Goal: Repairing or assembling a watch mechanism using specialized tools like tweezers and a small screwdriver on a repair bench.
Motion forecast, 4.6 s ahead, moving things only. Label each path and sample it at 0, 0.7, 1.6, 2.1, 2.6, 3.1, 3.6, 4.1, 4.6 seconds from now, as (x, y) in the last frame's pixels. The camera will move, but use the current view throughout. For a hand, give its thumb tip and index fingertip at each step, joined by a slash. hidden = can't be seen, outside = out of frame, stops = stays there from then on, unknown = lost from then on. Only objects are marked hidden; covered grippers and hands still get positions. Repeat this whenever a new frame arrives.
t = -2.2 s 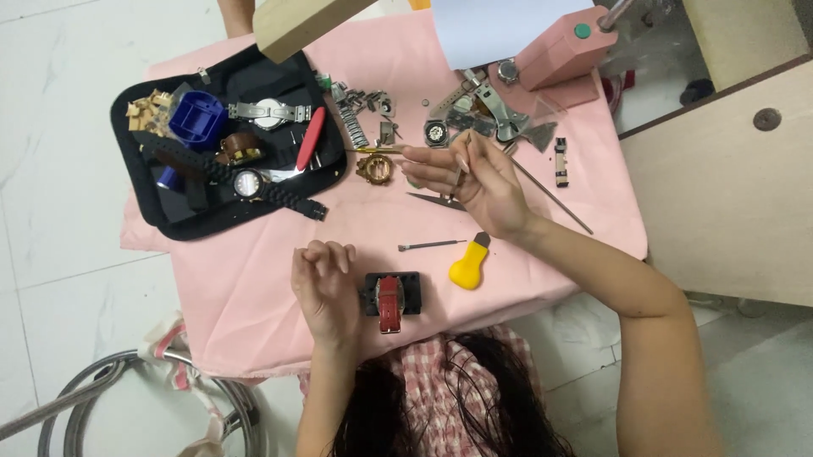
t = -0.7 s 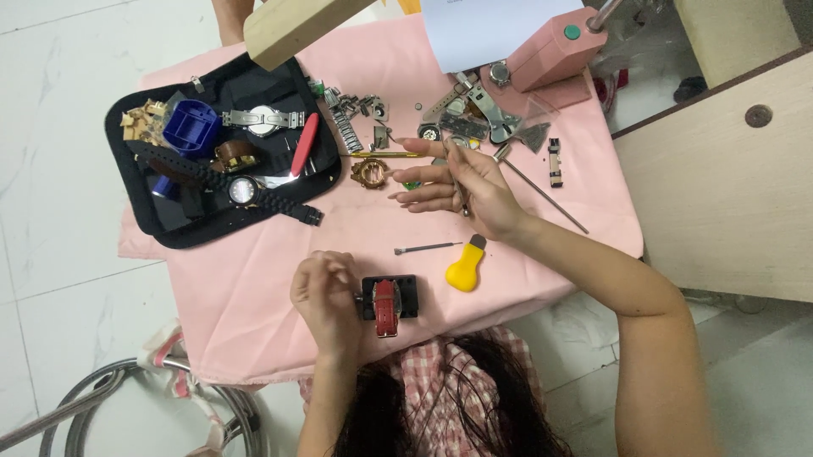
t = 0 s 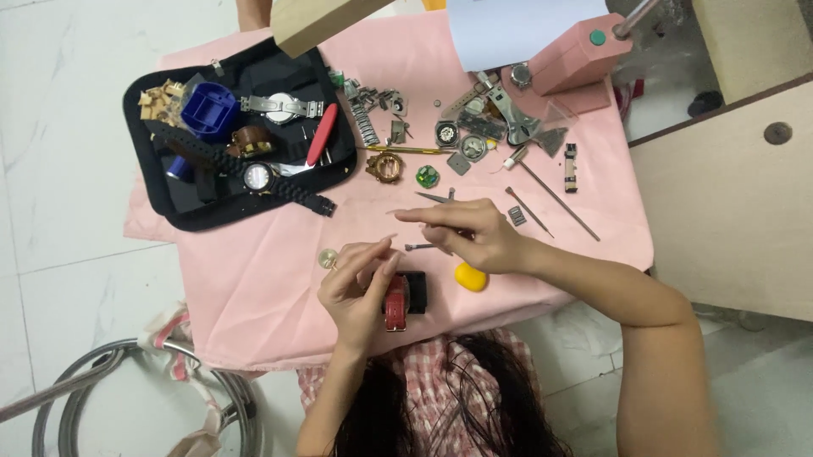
left hand: (396, 256)/(387, 243) (299, 297)/(394, 234) (306, 301)/(396, 235) (313, 307)/(397, 230) (310, 305)/(394, 232) (313, 310)/(396, 228) stops
right hand: (427, 223)/(401, 208) (418, 245)/(402, 230) (421, 237)/(402, 234) (427, 233)/(396, 229) (420, 234)/(395, 228) (433, 240)/(397, 227) (434, 228)/(402, 217) (429, 238)/(396, 229) (430, 221)/(398, 214)

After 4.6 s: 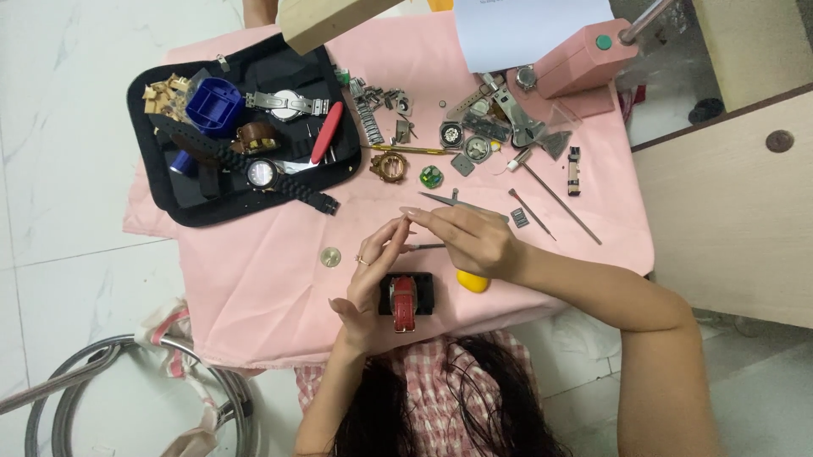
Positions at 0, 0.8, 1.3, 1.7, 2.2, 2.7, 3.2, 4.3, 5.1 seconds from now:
left hand: (321, 309)/(401, 225) (332, 312)/(401, 223) (331, 316)/(399, 223) (336, 318)/(401, 225) (349, 315)/(401, 222) (351, 318)/(403, 221) (341, 322)/(402, 224) (332, 310)/(402, 224) (353, 266)/(398, 234)
right hand: (437, 221)/(406, 213) (429, 232)/(401, 221) (424, 223)/(402, 214) (423, 230)/(400, 221) (425, 230)/(398, 217) (429, 219)/(405, 208) (427, 227)/(402, 216) (424, 228)/(400, 216) (446, 190)/(441, 178)

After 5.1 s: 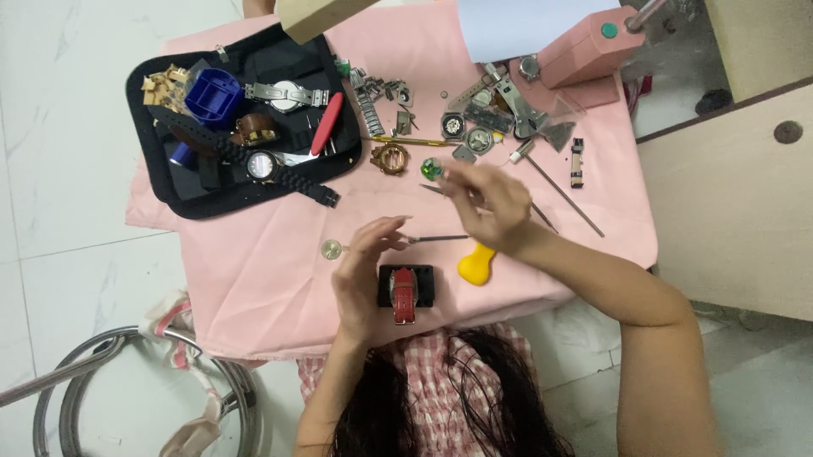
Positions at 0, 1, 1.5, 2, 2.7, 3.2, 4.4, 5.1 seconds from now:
small steel precision screwdriver: (440, 237) (440, 237) (440, 237) (440, 237) (440, 237) (430, 237) (452, 157) (446, 162)
tiny metal watch band link: hidden (458, 183) hidden hidden hidden (395, 173) (409, 185) (406, 186)
left hand: (349, 258)/(396, 226) (404, 196)/(396, 201) (409, 202)/(401, 205) (406, 192)/(410, 187) (411, 198)/(421, 202) (389, 172)/(391, 169) (405, 193)/(404, 178) (403, 193)/(402, 180)
right hand: (445, 181)/(439, 169) (463, 178)/(456, 165) (461, 186)/(454, 184) (437, 173)/(431, 172) (416, 206)/(405, 195) (421, 239)/(419, 214) (458, 145)/(459, 132) (450, 152)/(449, 140)

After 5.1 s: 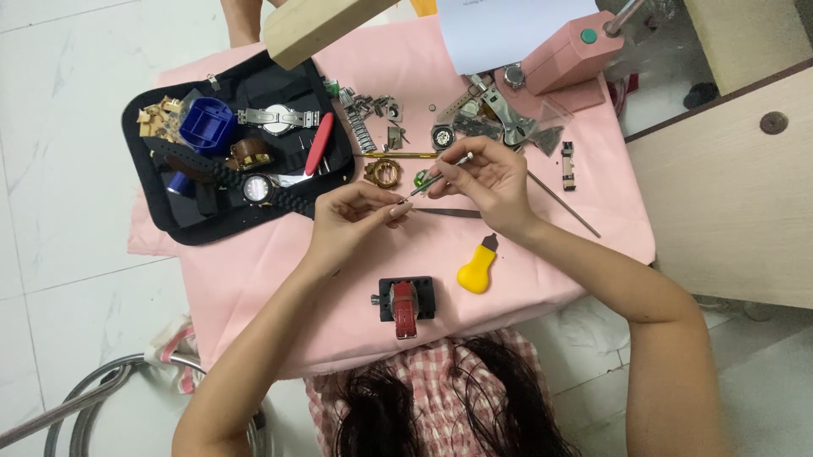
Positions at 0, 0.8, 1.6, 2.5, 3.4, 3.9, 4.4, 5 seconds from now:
yellow-handled case opener knife: (478, 268) (478, 268) (473, 269) (453, 214) (441, 213) (441, 220) (461, 175) (450, 198)
small steel precision screwdriver: (440, 175) (433, 186) (433, 268) stops
tiny metal watch band link: (401, 202) (401, 207) (384, 197) (394, 209) hidden hidden (408, 211) (407, 217)
left hand: (399, 208)/(398, 195) (404, 214)/(402, 204) (385, 201)/(383, 191) (398, 216)/(395, 209) (410, 225)/(410, 209) (413, 229)/(417, 230) (412, 217)/(410, 213) (414, 224)/(410, 221)
right hand: (442, 166)/(441, 155) (436, 173)/(431, 162) (474, 272)/(437, 249) (447, 218)/(426, 187) (414, 220)/(417, 215) (414, 229)/(418, 221) (449, 175)/(468, 164) (434, 202)/(450, 190)

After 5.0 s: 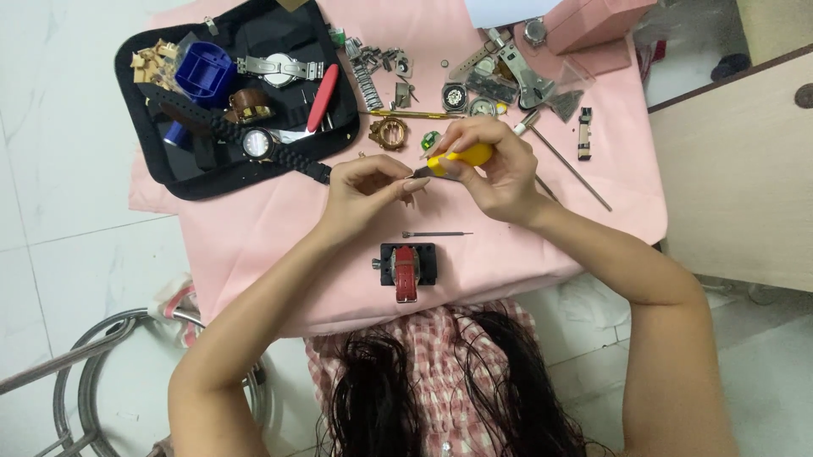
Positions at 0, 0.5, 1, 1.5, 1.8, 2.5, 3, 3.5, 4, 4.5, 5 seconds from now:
yellow-handled case opener knife: (457, 157) (446, 163) (423, 174) (435, 158) stops
left hand: (418, 185)/(415, 181) (411, 198)/(417, 175) (377, 189)/(390, 158) (395, 170)/(401, 163) (392, 170)/(397, 164) (384, 174)/(396, 167) (390, 175)/(406, 164) (389, 182)/(396, 172) stops
right hand: (440, 160)/(458, 148) (425, 167)/(430, 145) (415, 177)/(403, 165) (422, 166)/(420, 146) (421, 165)/(420, 148) (423, 162)/(421, 144) stops

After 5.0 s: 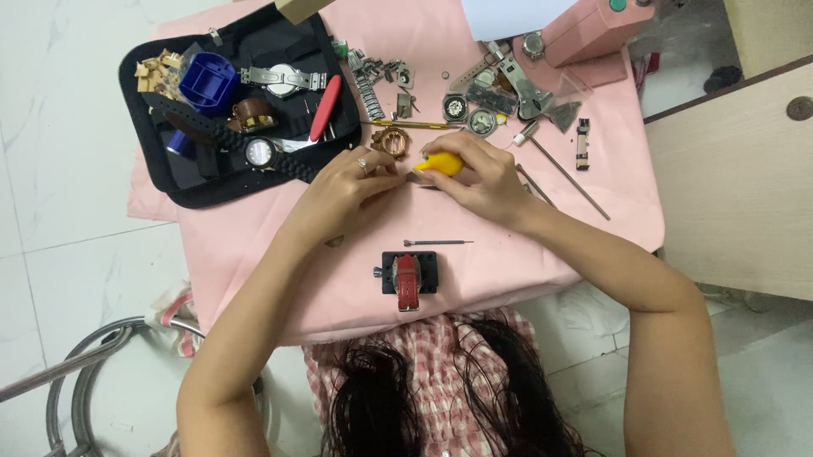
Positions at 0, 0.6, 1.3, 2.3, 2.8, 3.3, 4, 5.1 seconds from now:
yellow-handled case opener knife: (438, 165) (443, 155) (445, 164) (441, 164) (436, 166) (422, 158) (402, 153) (401, 129)
left hand: (392, 186)/(401, 182) (395, 188)/(404, 179) (395, 186)/(403, 178) (399, 184)/(405, 176) (395, 182)/(405, 172) (395, 186)/(414, 152) (399, 175)/(406, 158) (413, 141)/(403, 151)
right hand: (424, 172)/(426, 151) (430, 171)/(428, 141) (438, 183)/(447, 148) (424, 190)/(420, 140) (429, 178)/(435, 160) (414, 171)/(427, 151) (405, 158)/(405, 138) (575, 191)/(589, 171)

